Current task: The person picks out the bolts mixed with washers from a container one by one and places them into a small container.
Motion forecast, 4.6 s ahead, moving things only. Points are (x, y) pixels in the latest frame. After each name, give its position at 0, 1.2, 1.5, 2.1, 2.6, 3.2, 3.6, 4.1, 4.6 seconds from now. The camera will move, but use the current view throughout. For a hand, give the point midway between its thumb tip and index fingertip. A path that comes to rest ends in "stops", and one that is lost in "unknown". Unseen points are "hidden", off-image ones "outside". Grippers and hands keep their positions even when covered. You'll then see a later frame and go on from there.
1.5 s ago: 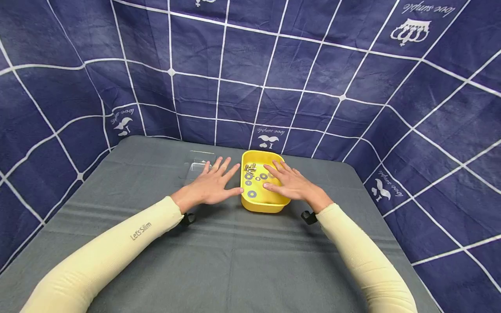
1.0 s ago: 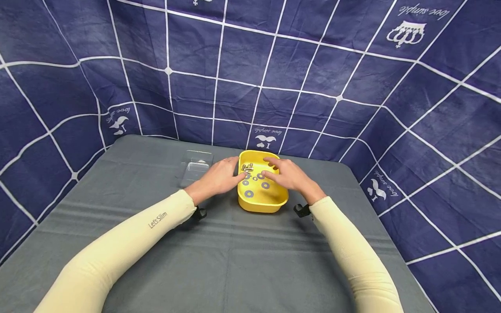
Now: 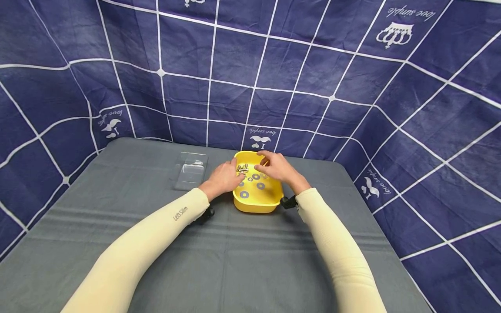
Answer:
right hand: (252, 161) (244, 170) (243, 174) stops

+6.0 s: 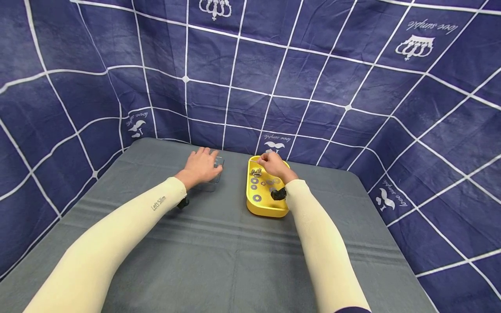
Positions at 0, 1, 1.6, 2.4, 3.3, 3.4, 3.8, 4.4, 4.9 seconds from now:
small silver bolt: (254, 162) (241, 157) (232, 157) (221, 157) (220, 174) stops
left hand: (215, 159) (196, 161) (193, 162) (199, 164) (199, 163) (199, 163) (200, 160) (212, 158) (224, 159)
right hand: (257, 163) (243, 159) (234, 159) (223, 159) (223, 160) (224, 159) (231, 160) (240, 160) (248, 159)

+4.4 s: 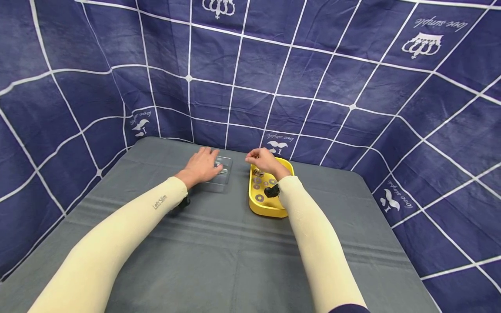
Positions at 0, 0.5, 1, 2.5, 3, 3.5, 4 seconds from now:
left hand: (215, 158) (227, 159) (238, 160) (254, 171) stops
right hand: (243, 160) (251, 159) (259, 161) (262, 169) (262, 171) stops

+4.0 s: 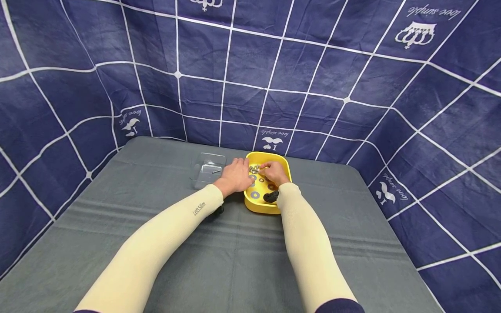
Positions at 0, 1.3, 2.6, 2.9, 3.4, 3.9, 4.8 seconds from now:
small silver bolt: hidden (256, 170) (258, 168) (258, 168) (257, 168) (256, 165) (252, 156)
left hand: (247, 170) (245, 171) (246, 169) (246, 170) (246, 171) (241, 166) (229, 162)
right hand: (257, 171) (255, 172) (257, 172) (257, 171) (258, 170) (257, 165) (253, 156)

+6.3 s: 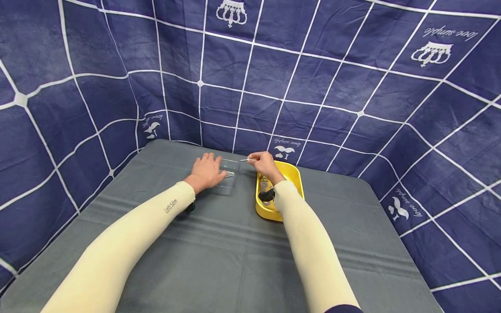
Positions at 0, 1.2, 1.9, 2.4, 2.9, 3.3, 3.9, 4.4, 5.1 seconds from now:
small silver bolt: (243, 160) (235, 157) (229, 159) (227, 160) (226, 161) (223, 178) stops
left hand: (217, 165) (210, 166) (211, 167) (212, 168) (213, 169) (213, 169) (214, 169) (217, 167) (232, 166)
right hand: (245, 160) (234, 157) (229, 160) (228, 161) (226, 162) (226, 164) (231, 163) (239, 162) (253, 162)

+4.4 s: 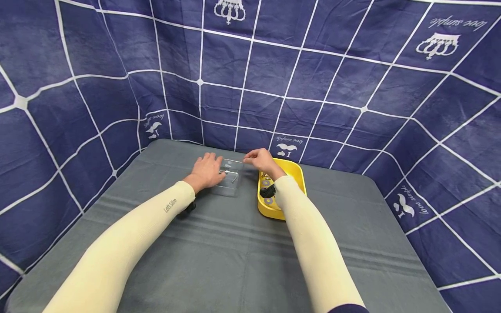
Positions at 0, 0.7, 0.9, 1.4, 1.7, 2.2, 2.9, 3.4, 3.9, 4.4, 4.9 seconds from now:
left hand: (218, 166) (233, 165) (237, 165) (247, 167) (253, 168) (259, 170) (263, 174) stops
right hand: (241, 160) (254, 160) (258, 161) (266, 163) (271, 164) (273, 167) (273, 170) (272, 173) (271, 177) stops

